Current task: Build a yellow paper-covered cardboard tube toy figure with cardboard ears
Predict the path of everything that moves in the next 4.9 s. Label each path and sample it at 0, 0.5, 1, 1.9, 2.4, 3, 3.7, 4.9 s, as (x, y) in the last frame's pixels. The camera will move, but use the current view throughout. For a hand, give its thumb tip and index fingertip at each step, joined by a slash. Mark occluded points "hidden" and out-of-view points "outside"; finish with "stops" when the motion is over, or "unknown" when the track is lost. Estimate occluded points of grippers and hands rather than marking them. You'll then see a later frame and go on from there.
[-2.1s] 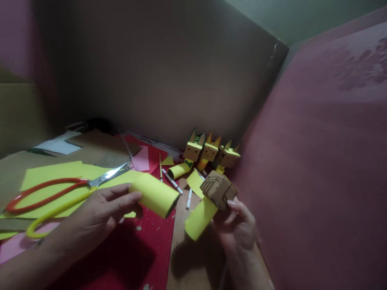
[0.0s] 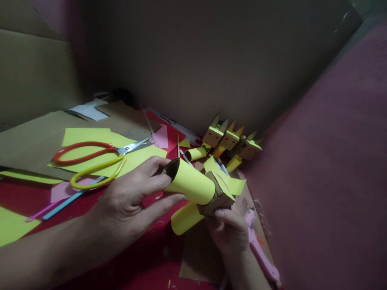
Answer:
yellow paper-covered tube: (190, 182) (188, 184) (178, 171) (177, 176) (179, 178) (180, 180) (172, 175) (172, 175)
earless cardboard box head on yellow tube: (209, 203) (205, 210) (214, 212) (225, 203) (227, 208) (231, 200) (308, 274) (250, 287)
left hand: (179, 194)/(184, 195) (178, 197)/(181, 200) (170, 162)/(170, 164) (170, 170)/(170, 170) unknown
right hand: (216, 212)/(217, 173) (214, 209)/(214, 177) (229, 201)/(217, 189) (242, 201)/(235, 184) (243, 201)/(233, 189) (250, 200)/(241, 182) (333, 277)/(333, 273) (280, 254)/(249, 246)

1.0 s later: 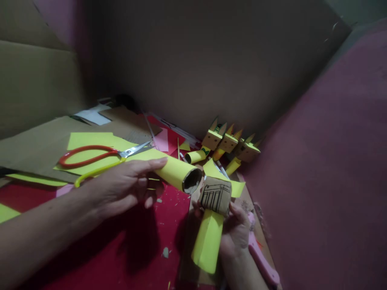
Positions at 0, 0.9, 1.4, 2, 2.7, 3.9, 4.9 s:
yellow paper-covered tube: (178, 173) (177, 178) (179, 180) (180, 182) (172, 177) stops
earless cardboard box head on yellow tube: (213, 213) (224, 204) (226, 209) (230, 202) (306, 274) (247, 285) (215, 275)
right hand: (228, 203)/(216, 191) (240, 203)/(234, 185) (241, 202)/(231, 191) (248, 201)/(240, 183) (330, 277)/(330, 272) (277, 254)/(247, 246) (289, 264)/(270, 280)

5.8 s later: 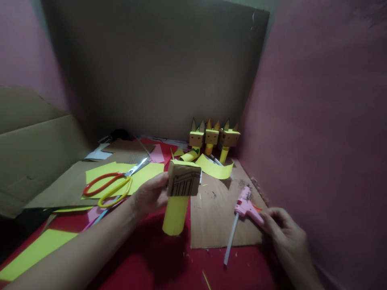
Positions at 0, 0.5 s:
earless cardboard box head on yellow tube: (181, 190) (187, 197)
left hand: (173, 176)/(190, 173) (175, 182)/(194, 182)

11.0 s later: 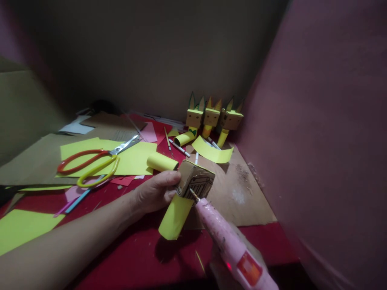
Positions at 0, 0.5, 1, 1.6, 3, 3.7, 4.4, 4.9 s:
pink hot glue gun: (233, 246) (232, 243) (232, 248) (243, 250) hidden (241, 235) (250, 235) (250, 239)
left hand: (183, 177)/(196, 181) (185, 177)/(196, 182) (183, 177)/(197, 180) (183, 175)/(198, 180) (185, 176)/(184, 190) (186, 176)/(194, 188) (184, 177)/(196, 183) (185, 176)/(197, 184)
right hand: (208, 251)/(200, 227) (204, 252)/(203, 214) (202, 265)/(201, 244) (225, 255)/(223, 228) unknown

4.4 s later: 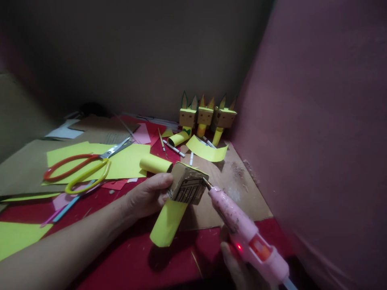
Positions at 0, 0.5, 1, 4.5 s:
earless cardboard box head on yellow tube: (182, 196) (182, 195) (182, 195) (173, 182)
pink hot glue gun: (246, 234) (245, 237) (245, 241) (249, 190)
left hand: (177, 178)/(190, 184) (177, 177)/(191, 184) (176, 177)/(191, 182) (161, 168)/(185, 166)

